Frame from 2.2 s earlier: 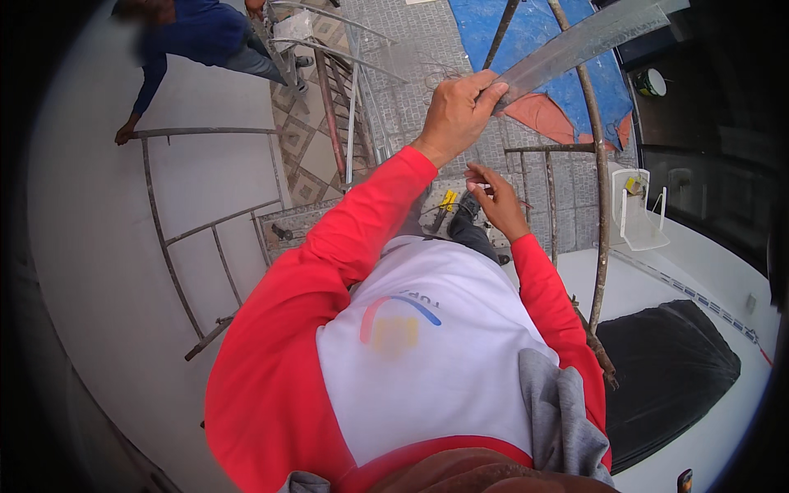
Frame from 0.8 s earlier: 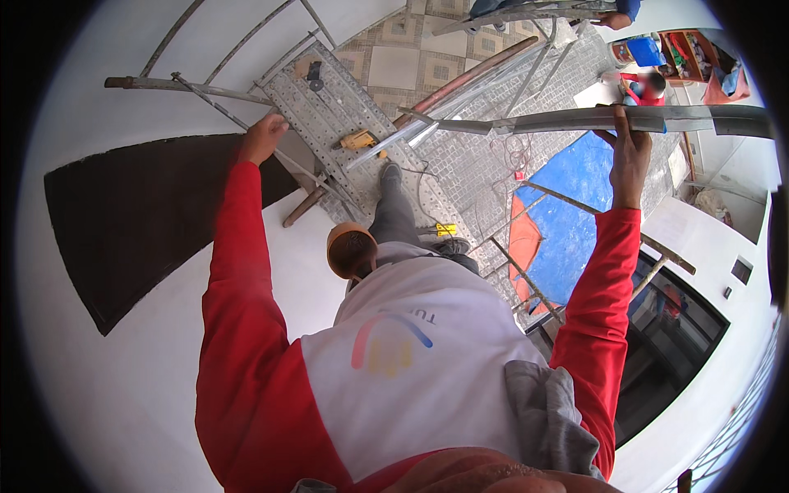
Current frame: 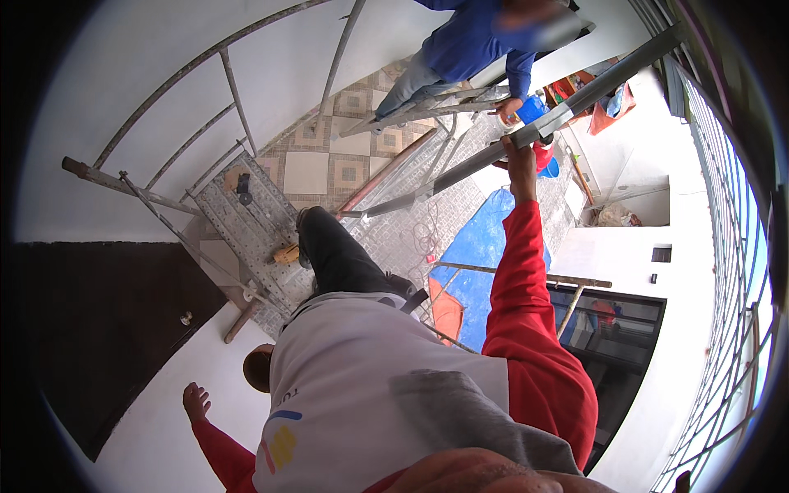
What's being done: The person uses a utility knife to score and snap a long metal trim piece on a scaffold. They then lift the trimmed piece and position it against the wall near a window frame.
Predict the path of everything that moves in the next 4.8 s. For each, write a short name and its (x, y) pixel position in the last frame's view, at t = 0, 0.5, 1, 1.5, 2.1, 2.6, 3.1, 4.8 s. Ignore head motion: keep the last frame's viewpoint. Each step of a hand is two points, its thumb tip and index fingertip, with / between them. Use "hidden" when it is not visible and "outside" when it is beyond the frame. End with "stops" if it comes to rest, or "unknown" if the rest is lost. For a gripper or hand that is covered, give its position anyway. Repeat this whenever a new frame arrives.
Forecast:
long gray metal trim piece: (512, 143) (508, 105) (517, 83) (501, 72) (466, 61) (473, 61) (457, 93) (406, 162)
left hand: (192, 382)/(193, 380) (121, 178)/(123, 171) (164, 84)/(153, 67) (208, 90)/(209, 63) (367, 95)/(380, 82) (395, 102)/(399, 100) (455, 91)/(456, 91) (322, 194)/(330, 199)
right hand: (506, 139)/(502, 137) (514, 90)/(514, 94) (523, 70)/(523, 78) (509, 58)/(509, 65) (517, 40)/(515, 47) (536, 22)/(530, 27) (418, 142)/(426, 153) (430, 140)/(421, 149)

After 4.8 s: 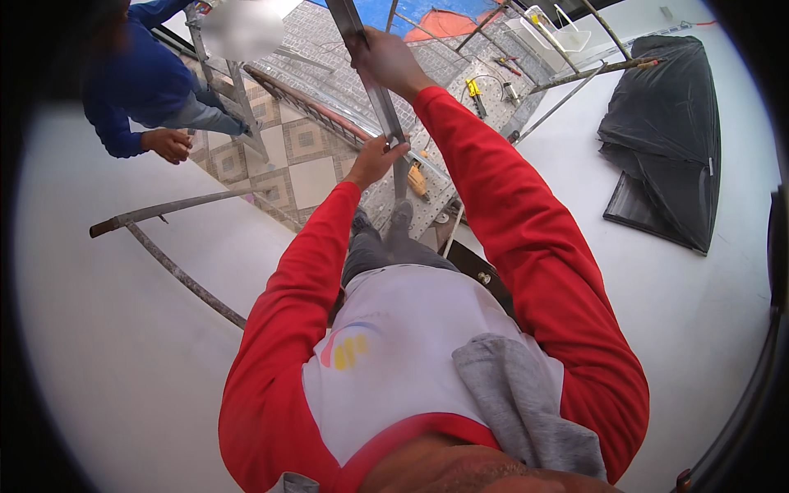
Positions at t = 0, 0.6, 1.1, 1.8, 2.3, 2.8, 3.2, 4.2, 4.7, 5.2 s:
long gray metal trim piece: (365, 64) (490, 67) (579, 140) (627, 167) (727, 186) hidden hidden hidden hidden hidden
left hand: (405, 149)/(403, 140) (534, 136)/(534, 129) (599, 99)/(597, 96) (606, 50)/(599, 56) (685, 32)/(681, 41) unknown
right hand: (349, 38)/(353, 49) (498, 239)/(486, 242) (579, 271)/(573, 251) (632, 285)/(634, 283) (716, 326)/(710, 329) unknown

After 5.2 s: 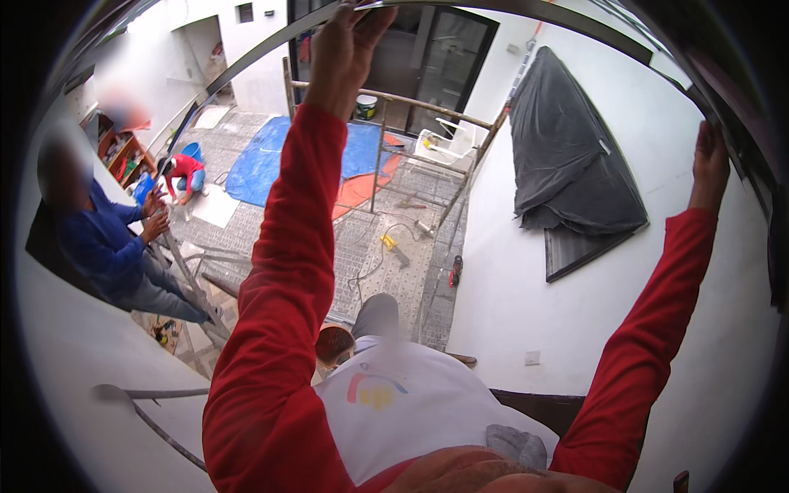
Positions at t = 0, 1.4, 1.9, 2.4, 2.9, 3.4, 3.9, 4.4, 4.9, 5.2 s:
long gray metal trim piece: (475, 4) (488, 21) (610, 34) (629, 10) (630, 1) (634, 8) (632, 1) (630, 4) (629, 2) outside
left hand: (347, 4)/(360, 3) (398, 47)/(411, 49) (546, 55)/(573, 24) outside outside outside outside outside outside outside
right hand: (702, 122)/(711, 121) (715, 123)/(714, 127) (723, 129)/(722, 129) (719, 115)/(721, 111) (723, 120)/(717, 113) (721, 131)/(717, 127) (721, 132)/(718, 131) (715, 107)/(705, 98) (696, 71)/(686, 62) (690, 61)/(684, 55)

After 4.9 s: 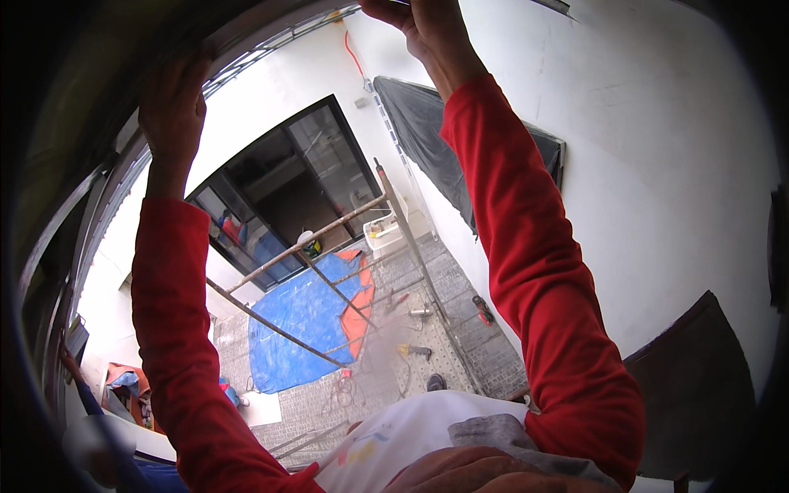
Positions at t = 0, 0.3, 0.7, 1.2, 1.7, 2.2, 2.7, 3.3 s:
long gray metal trim piece: (253, 37) (240, 40) (222, 62) (234, 55) (261, 31) stops
left hand: (188, 82)/(206, 54) (190, 81)/(208, 54) (192, 70)/(203, 49) (196, 71)/(209, 47) (193, 69)/(203, 45) (187, 78)/(193, 55) (183, 77)/(186, 59) (179, 80)/(182, 62)

